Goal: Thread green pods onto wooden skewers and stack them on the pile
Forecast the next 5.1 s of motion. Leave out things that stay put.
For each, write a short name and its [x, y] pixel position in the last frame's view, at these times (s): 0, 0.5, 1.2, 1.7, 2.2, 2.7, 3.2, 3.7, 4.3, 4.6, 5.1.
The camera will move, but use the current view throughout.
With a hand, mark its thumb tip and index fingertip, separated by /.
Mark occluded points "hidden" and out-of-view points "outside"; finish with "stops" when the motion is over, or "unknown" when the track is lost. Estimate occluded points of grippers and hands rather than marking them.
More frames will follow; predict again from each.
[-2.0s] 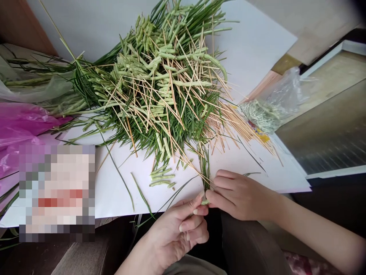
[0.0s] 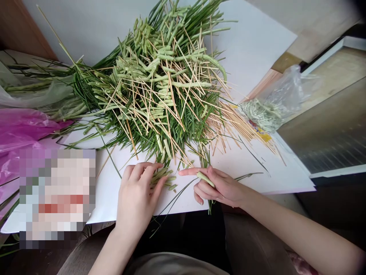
left hand: [165, 175]/[163, 169] [173, 180]/[173, 180] [169, 177]/[169, 177] [142, 166]/[143, 165] [139, 164]/[140, 165] [145, 166]/[144, 166] [145, 166]/[144, 166] [149, 166]/[148, 167] [153, 167]/[152, 168] [152, 168]/[151, 168] [148, 166]/[145, 168]
right hand: [205, 166]/[180, 175] [182, 159]/[184, 137] [205, 156]/[203, 154] [201, 159]/[200, 159] [215, 152]/[216, 164] [263, 145]/[265, 149] [253, 141]/[255, 140] [246, 143]/[249, 142] [258, 151]/[261, 153] [262, 149]/[265, 149] [260, 144]/[263, 143]

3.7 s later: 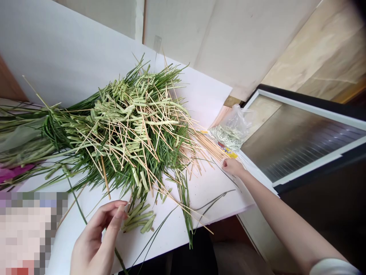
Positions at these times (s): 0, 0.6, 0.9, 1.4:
right hand: [221, 165]/[223, 164] [231, 171]/[234, 172] [235, 169]/[237, 168] [232, 164]/[235, 163]

